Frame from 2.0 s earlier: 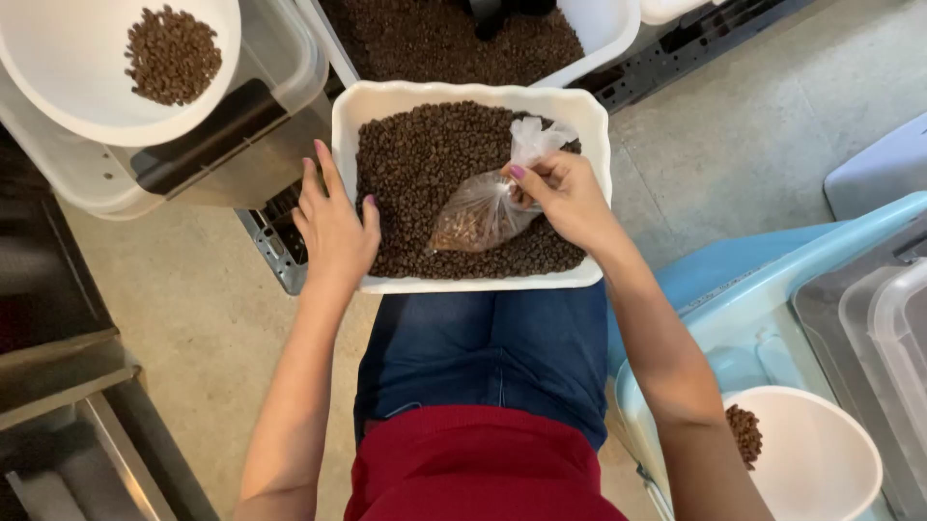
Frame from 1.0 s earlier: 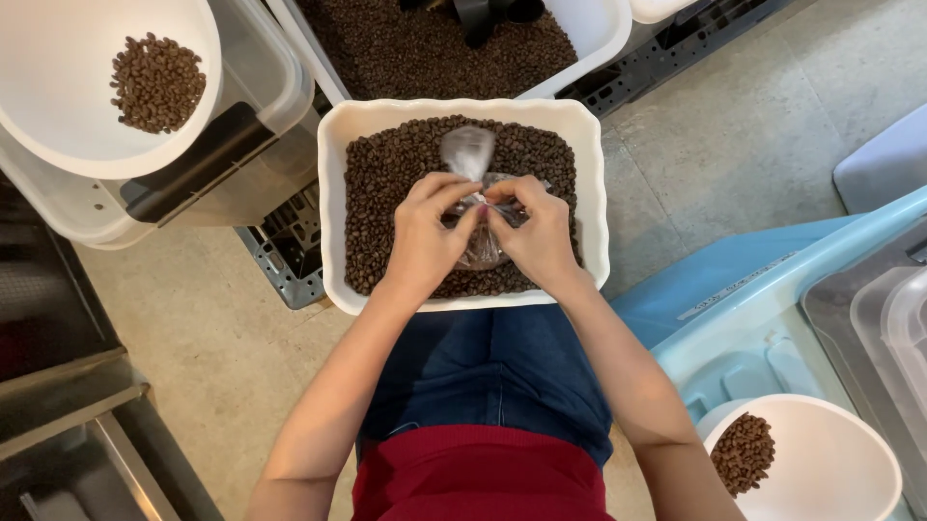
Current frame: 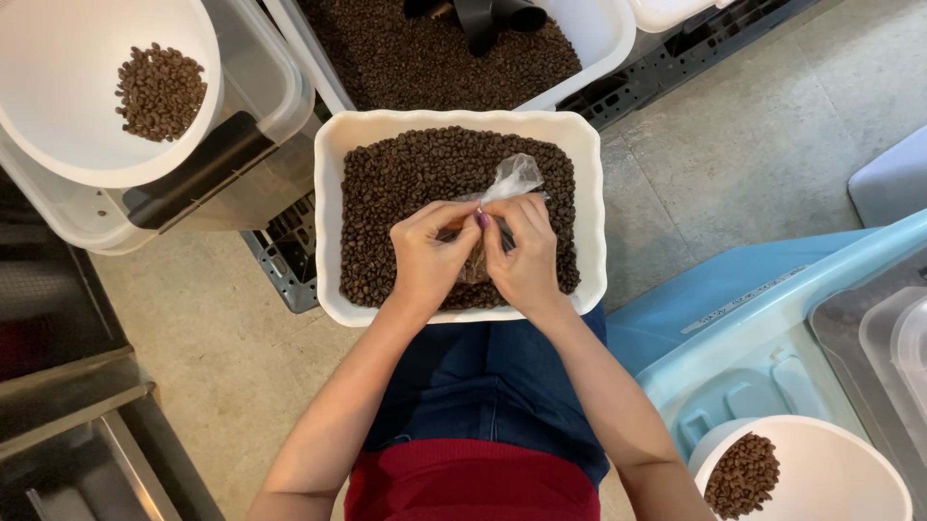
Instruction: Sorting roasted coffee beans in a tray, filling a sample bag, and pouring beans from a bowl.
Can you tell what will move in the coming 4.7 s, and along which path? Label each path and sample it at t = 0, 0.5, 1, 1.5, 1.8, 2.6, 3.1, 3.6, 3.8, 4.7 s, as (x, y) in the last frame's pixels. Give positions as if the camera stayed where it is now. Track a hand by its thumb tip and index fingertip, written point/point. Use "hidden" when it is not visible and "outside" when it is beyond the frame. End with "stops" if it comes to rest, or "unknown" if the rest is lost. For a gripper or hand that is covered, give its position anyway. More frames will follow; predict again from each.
left hand: (470, 214)/(480, 201) (462, 212)/(495, 199) (472, 209)/(474, 209) (470, 199)/(468, 196) (473, 202)/(477, 198) (477, 207)/(485, 199) (482, 207)/(483, 213) stops
right hand: (488, 213)/(481, 212) (494, 213)/(488, 212) (489, 209)/(482, 209) (489, 201)/(485, 203) (486, 202)/(482, 201) (491, 205)/(485, 213) (495, 211)/(490, 221) (494, 209)/(487, 219) (508, 202)/(499, 205) (485, 215)/(495, 204)

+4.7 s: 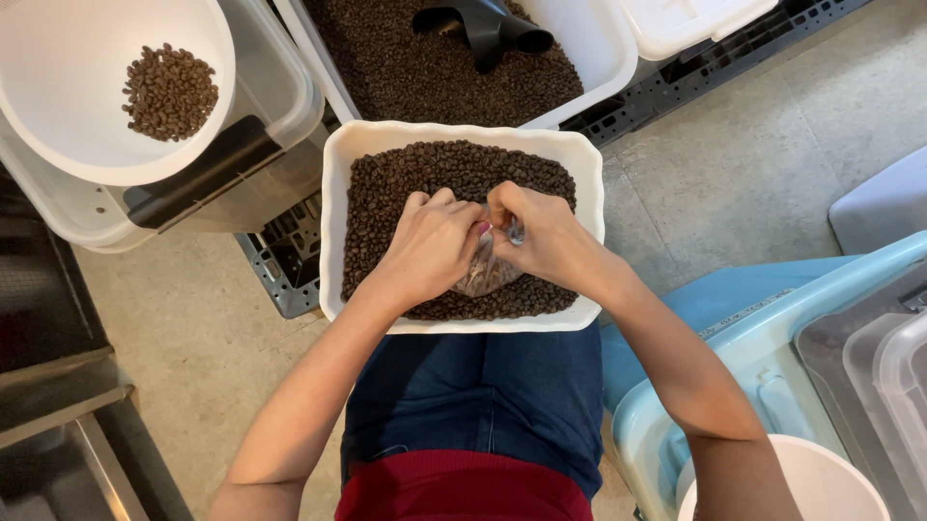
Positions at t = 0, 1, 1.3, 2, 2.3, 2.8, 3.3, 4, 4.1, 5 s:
right hand: (487, 231)/(498, 221) (487, 229)/(493, 222) (492, 227)/(521, 211) (495, 225)/(510, 232) (491, 221)/(512, 228) (492, 228)/(515, 232) (501, 238)/(487, 236) (496, 224)/(513, 225) (494, 225)/(517, 223) (496, 236)/(502, 247)

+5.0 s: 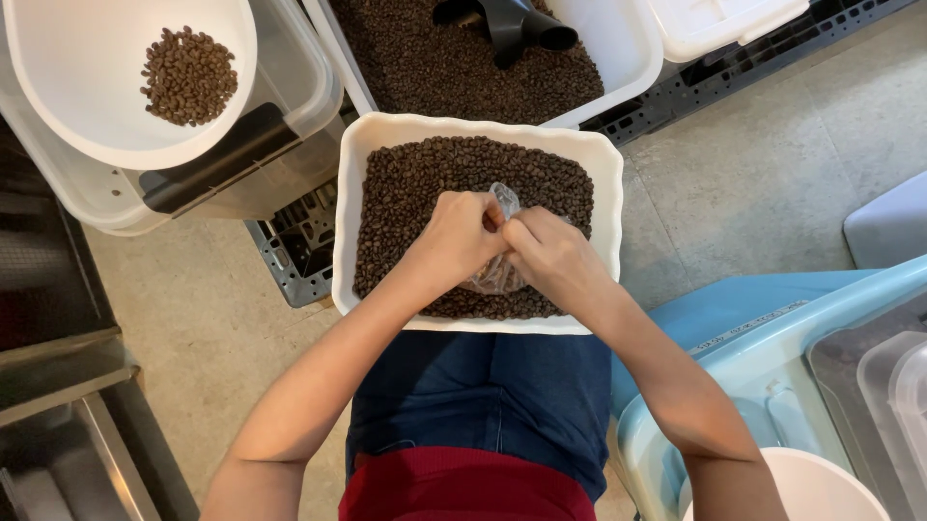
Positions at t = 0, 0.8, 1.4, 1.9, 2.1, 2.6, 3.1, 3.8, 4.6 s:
clear plastic bag of coffee beans: (497, 266) (501, 253) (494, 251) (490, 254) (492, 250) (486, 249) (487, 248) (509, 235) (481, 241)
left hand: (506, 224)/(500, 235) (507, 218)/(508, 215) (510, 222)/(507, 216) (515, 207)/(510, 209) (504, 210)/(502, 211) (506, 205)/(497, 208) (506, 209)/(495, 213) (500, 230)/(517, 202) (503, 222)/(514, 201)
right hand: (512, 235)/(518, 246) (517, 220)/(541, 214) (516, 218)/(550, 226) (517, 212)/(515, 219) (512, 214)/(541, 202) (517, 210)/(509, 208) (511, 211)/(501, 211) (535, 181)/(520, 205) (498, 207)/(491, 204)

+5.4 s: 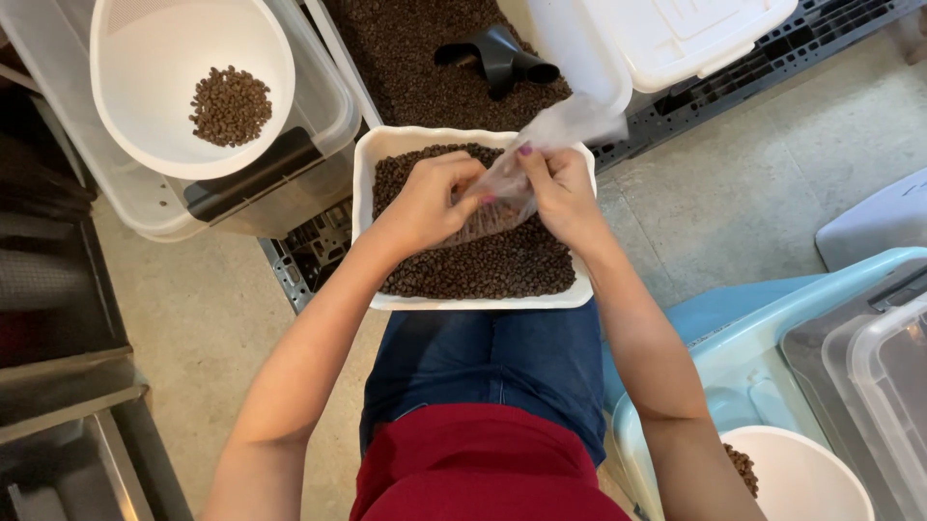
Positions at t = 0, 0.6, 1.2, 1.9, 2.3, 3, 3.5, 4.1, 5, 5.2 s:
clear plastic bag of coffee beans: (504, 195) (493, 205) (485, 207) (477, 225) (471, 208) (284, 220) (145, 187) (173, 59) (228, 122) (236, 125)
white plastic strainer bowl: (191, 75) (191, 75) (191, 75) (191, 75) (191, 75) (191, 75) (200, 61) outside outside outside
left hand: (482, 188)/(484, 194) (493, 203)/(487, 199) (507, 223)/(489, 219) (462, 160)/(456, 167) (430, 195)/(444, 198) (216, 193)/(245, 201) (42, 170)/(76, 183) (97, 43)/(124, 52) (171, 106)/(195, 84) (173, 110)/(218, 78)
right hand: (520, 145)/(514, 186) (511, 208)/(515, 212) (508, 204)/(499, 210) (515, 206)/(512, 206) (542, 160)/(528, 163) (356, 180)/(360, 141) (264, 125)/(290, 119) outside (285, 29)/outside (282, 27)/outside

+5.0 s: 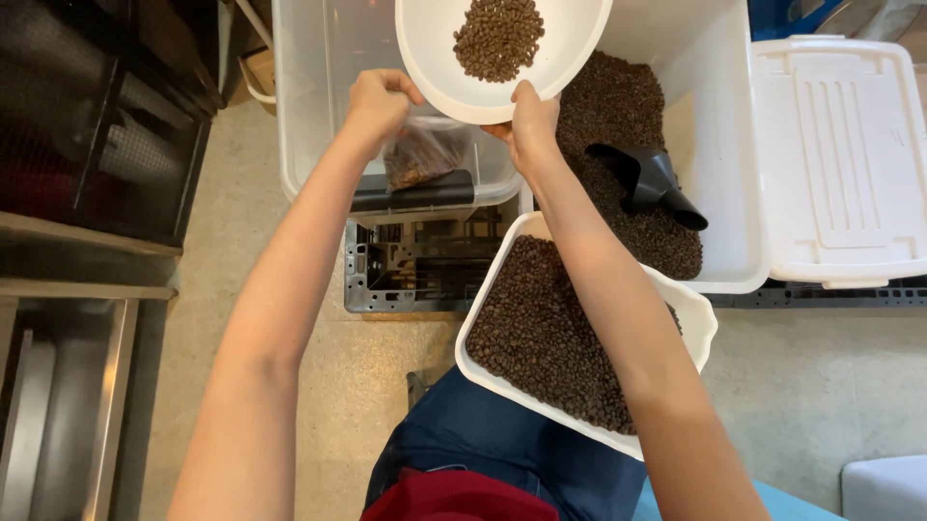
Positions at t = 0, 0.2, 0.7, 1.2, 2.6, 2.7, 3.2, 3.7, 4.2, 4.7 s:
clear plastic bag of coffee beans: (424, 149) (425, 150) (424, 146) (426, 145) (428, 134) (428, 131) (428, 139) (442, 134) (431, 128) (431, 132)
white plastic strainer bowl: (503, 32) (500, 29) (483, 35) (464, 36) (461, 36) (488, 25) (456, 2) (427, 12) (431, 42) (431, 42)
left hand: (388, 115)/(418, 107) (387, 118)/(431, 104) (429, 116)/(422, 73) (415, 109)/(394, 54) (400, 128)/(377, 59) (404, 140)/(382, 61) (397, 160)/(378, 88) (417, 153)/(399, 85) (407, 155)/(403, 67) (395, 120)/(398, 44)
right hand: (516, 99)/(534, 73) (516, 97)/(536, 74) (524, 88)/(557, 60) (517, 88)/(547, 43) (518, 91)/(554, 49) (528, 82)/(577, 42) (475, 67)/(471, 71) (467, 49)/(497, 52) (406, 159)/(408, 141) (421, 140)/(406, 130)

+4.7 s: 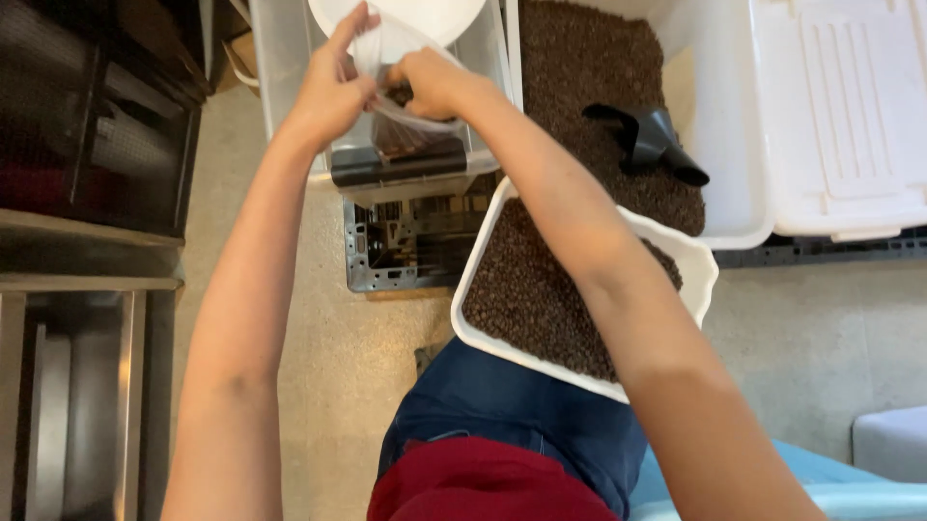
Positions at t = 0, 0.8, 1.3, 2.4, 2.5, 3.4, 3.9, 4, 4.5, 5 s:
clear plastic bag of coffee beans: (410, 98) (425, 127) stops
left hand: (369, 86)/(365, 2) (397, 125)/(403, 62) (475, 250)/(479, 240) (481, 257)/(467, 236) (478, 257)/(463, 236) (469, 256)/(458, 239) (472, 260)/(459, 240) (472, 260)/(460, 239) (475, 259)/(460, 240) (481, 261)/(464, 240)
right hand: (401, 108)/(385, 99) (656, 256)/(649, 248) (563, 310)/(613, 280) (617, 332)/(619, 305) (626, 330)/(626, 305) (632, 288)/(626, 271) (642, 307)/(633, 290) (635, 310)/(623, 292) (604, 305)/(599, 296) (558, 277)/(556, 268)

